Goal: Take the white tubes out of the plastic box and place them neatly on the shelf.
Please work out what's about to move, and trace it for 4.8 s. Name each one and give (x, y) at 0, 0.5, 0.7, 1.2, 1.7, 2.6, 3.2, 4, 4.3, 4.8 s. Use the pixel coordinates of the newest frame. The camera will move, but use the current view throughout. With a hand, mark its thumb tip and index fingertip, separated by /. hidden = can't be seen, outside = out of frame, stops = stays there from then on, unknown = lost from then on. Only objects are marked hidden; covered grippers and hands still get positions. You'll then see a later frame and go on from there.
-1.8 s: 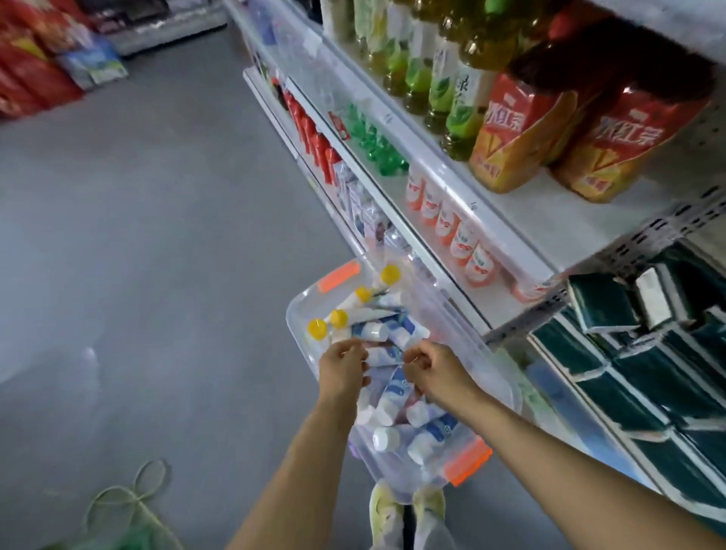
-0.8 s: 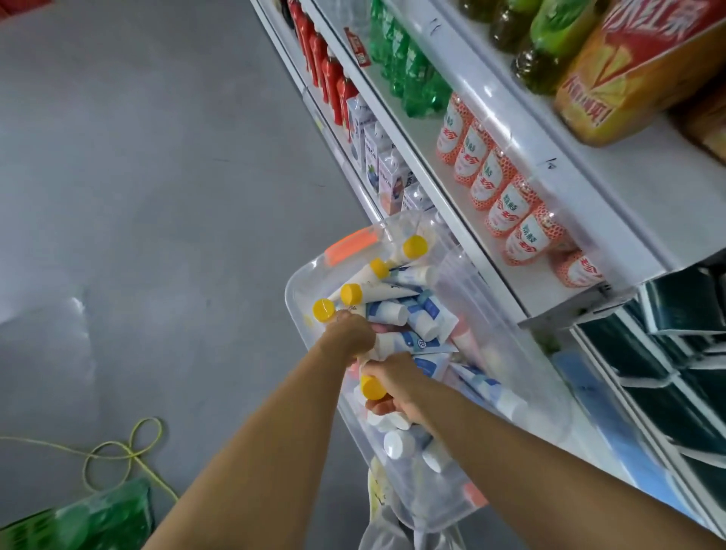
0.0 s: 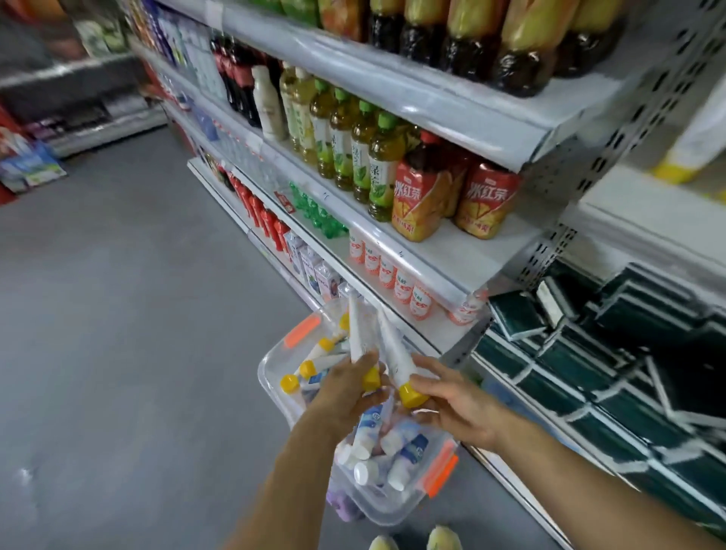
white tube with yellow cap: (397, 357) (554, 350) (674, 372) outside outside outside outside stops
white tube with yellow cap: (363, 338) (481, 321) (579, 321) outside outside outside outside outside outside (699, 141)
left hand: (377, 354)/(384, 360) (541, 356)/(522, 334) (656, 373)/(630, 339) outside outside outside outside (699, 264)/outside (699, 195)/(716, 156) (663, 137)/(644, 142)
right hand: (407, 388)/(399, 366) (548, 420)/(558, 381) (667, 435)/(660, 411) outside outside outside outside (686, 271)/(719, 229) (674, 204)/(710, 166) (656, 191)/(685, 148)

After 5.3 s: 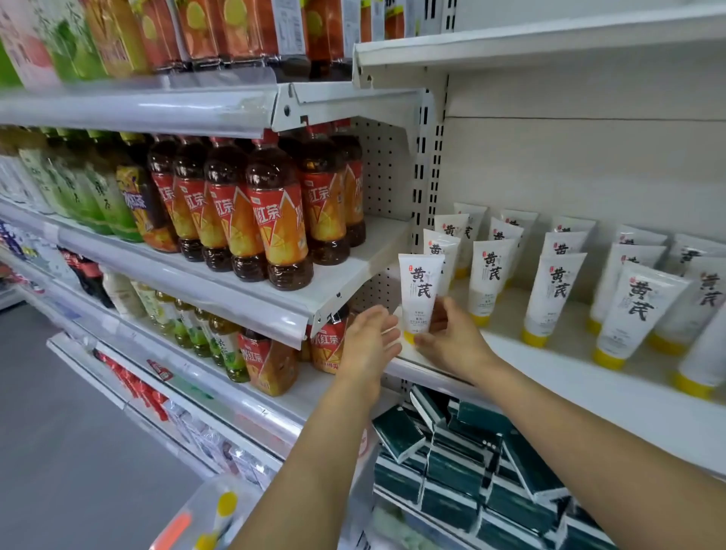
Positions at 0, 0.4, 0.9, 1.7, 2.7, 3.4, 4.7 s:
white tube with yellow cap: outside outside outside outside outside (224, 522) (384, 433)
white tube with yellow cap: hidden hidden outside outside hidden outside (310, 426)
left hand: (384, 312)/(386, 308) (362, 345)/(367, 339) (279, 459)/(291, 456) outside outside outside (367, 442)/(359, 429)
right hand: (411, 335)/(423, 308) (435, 344)/(439, 321) (337, 448)/(328, 437) outside outside/(187, 546) (247, 498)/(247, 510) (380, 486)/(379, 474)

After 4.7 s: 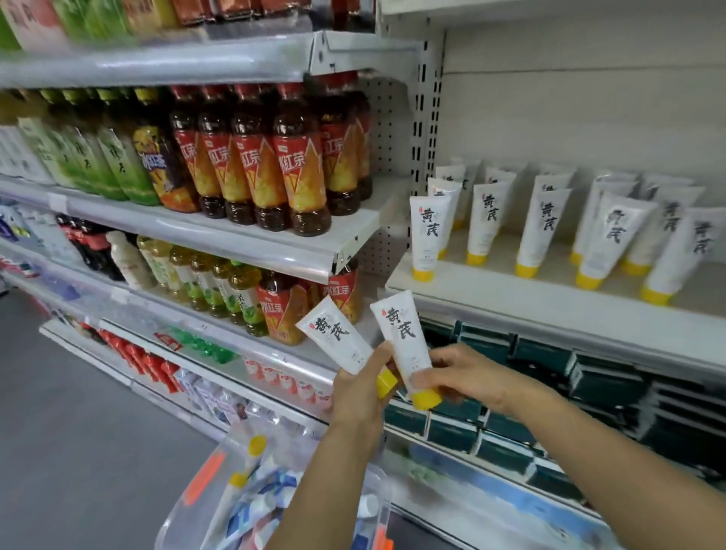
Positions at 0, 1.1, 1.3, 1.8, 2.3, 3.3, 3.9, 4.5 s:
white tube with yellow cap: (406, 346) (482, 244) stops
white tube with yellow cap: (345, 342) (409, 289) (410, 289) (442, 305) (544, 258) stops
left hand: (395, 350)/(385, 343) (453, 296)/(445, 302) (456, 299)/(447, 305) (436, 295)/(462, 307) (520, 260)/(547, 260) (508, 260)/(512, 274) (484, 304)/(495, 307) (318, 430)/(329, 429)
right hand: (408, 383)/(405, 378) (466, 272)/(473, 257) (467, 283)/(479, 264) (468, 318)/(472, 320) (520, 297)/(524, 278) (529, 296)/(536, 274) (550, 313)/(564, 310) (364, 421)/(360, 416)

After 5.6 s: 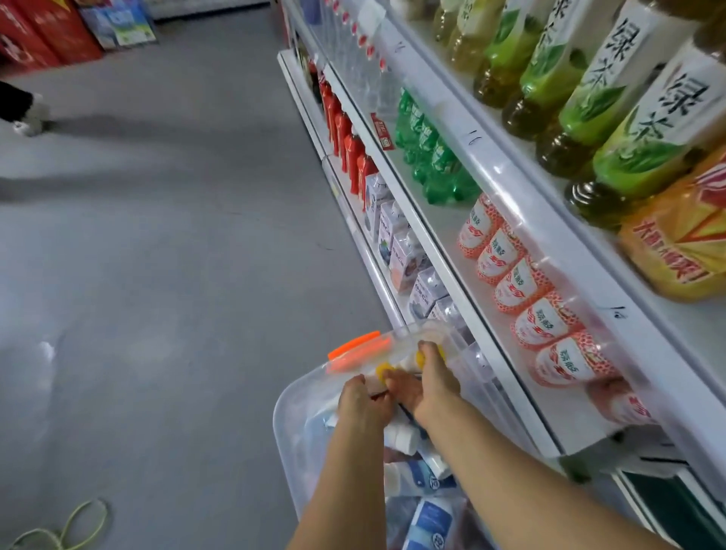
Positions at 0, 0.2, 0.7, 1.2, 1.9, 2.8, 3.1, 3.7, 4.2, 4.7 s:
white tube with yellow cap: (419, 359) (409, 372) (454, 411) outside hidden hidden hidden hidden hidden hidden
white tube with yellow cap: (370, 382) (364, 395) (376, 418) (467, 494) hidden hidden hidden hidden hidden hidden
left hand: (372, 375)/(375, 376) (374, 385)/(375, 386) (435, 433)/(428, 423) outside/(587, 525) unknown
right hand: (414, 344)/(409, 360) (416, 360)/(412, 361) (509, 418)/(478, 409) outside unknown

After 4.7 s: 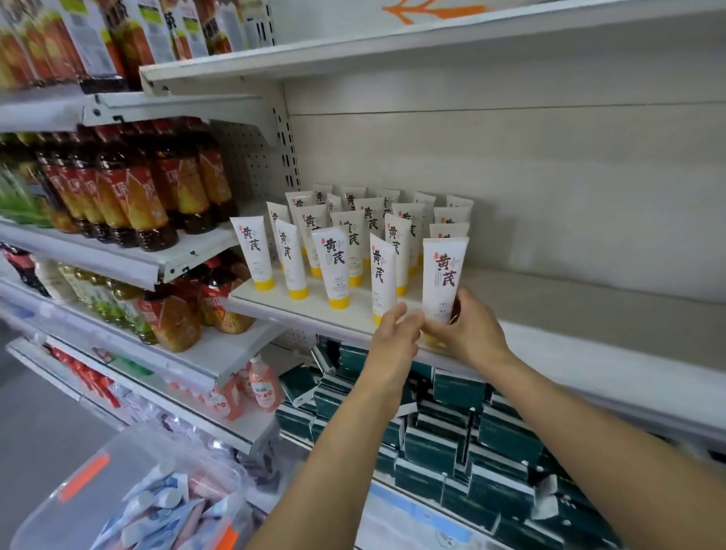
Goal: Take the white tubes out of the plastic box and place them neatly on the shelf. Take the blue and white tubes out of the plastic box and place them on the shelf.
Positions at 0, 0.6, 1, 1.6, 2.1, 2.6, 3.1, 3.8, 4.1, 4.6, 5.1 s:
blue and white tube: (160, 546) (160, 546) (160, 546) (160, 546) (160, 546) (159, 542) (163, 546) (208, 472) (308, 500) (555, 517) (605, 320)
blue and white tube: hidden hidden hidden hidden outside outside outside (175, 483) (259, 520) (490, 529) (546, 353)
left hand: (423, 313)/(408, 302) (410, 317)/(411, 314) (384, 342)/(392, 343) (229, 405)/(237, 406) (92, 513)/(97, 507) outside (147, 532)/(146, 549) (176, 494)/(187, 498) (264, 520)/(288, 538) (496, 522)/(521, 549) (542, 336)/(561, 360)
right hand: (413, 315)/(439, 296) (422, 327)/(448, 299) (450, 330)/(462, 320) (258, 415)/(251, 409) (158, 519)/(161, 510) outside/(158, 538) outside/(174, 534) (181, 507)/(194, 492) outside/(289, 525) outside/(521, 526) (584, 341)/(581, 327)

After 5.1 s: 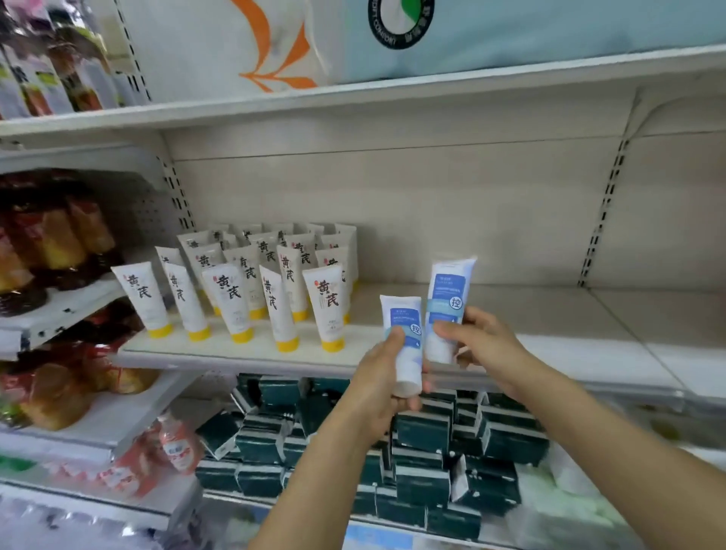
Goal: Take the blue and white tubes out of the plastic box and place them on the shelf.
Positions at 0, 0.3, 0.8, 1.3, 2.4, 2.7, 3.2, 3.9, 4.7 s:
blue and white tube: (447, 308) (436, 269) (395, 248) (389, 252) stops
blue and white tube: (405, 342) (388, 327) (388, 313) (392, 302) (427, 261) (436, 244) (427, 250) stops
left hand: (401, 329)/(421, 346) (389, 313)/(403, 330) (386, 300)/(403, 322) (390, 288)/(404, 311) (422, 279)/(428, 280) (425, 269)/(423, 271) (426, 268)/(425, 266) (401, 272)/(396, 270) (404, 287)/(395, 279)
right hand: (434, 327)/(433, 318) (420, 293)/(424, 280) (385, 273)/(391, 264) (383, 275)/(387, 262) (419, 259)/(420, 261) (427, 244)/(430, 242) (425, 253)/(427, 247) (424, 281)/(435, 274) (426, 280)/(436, 274)

